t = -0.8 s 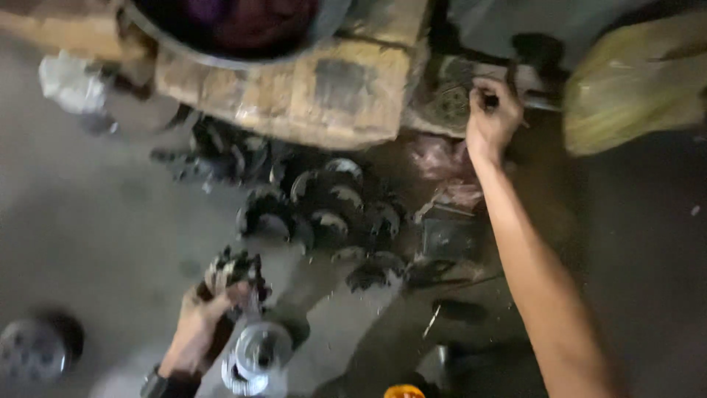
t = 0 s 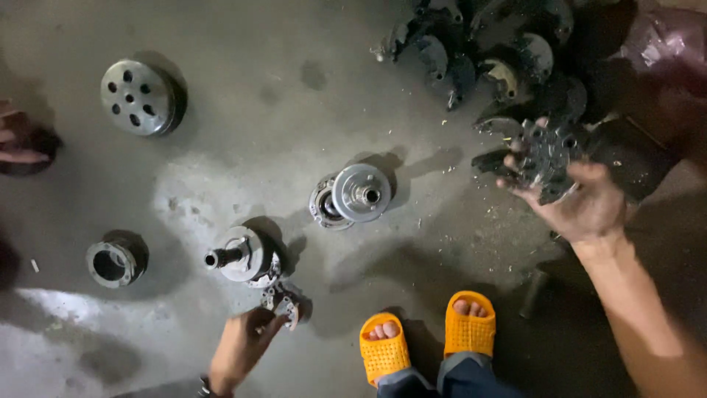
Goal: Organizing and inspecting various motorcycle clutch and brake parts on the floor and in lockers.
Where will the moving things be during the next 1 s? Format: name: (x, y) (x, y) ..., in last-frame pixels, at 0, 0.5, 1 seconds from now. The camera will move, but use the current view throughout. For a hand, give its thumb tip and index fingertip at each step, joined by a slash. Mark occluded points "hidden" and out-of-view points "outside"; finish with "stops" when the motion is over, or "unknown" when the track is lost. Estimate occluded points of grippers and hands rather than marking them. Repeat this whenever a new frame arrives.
dark round clutch plate: (548, 159) (447, 180) (499, 158)
left hand: (288, 319)/(281, 321) (310, 307)/(288, 283) (291, 333)/(277, 297)
right hand: (566, 165)/(539, 129) (460, 167)/(432, 141) (515, 144)/(487, 123)

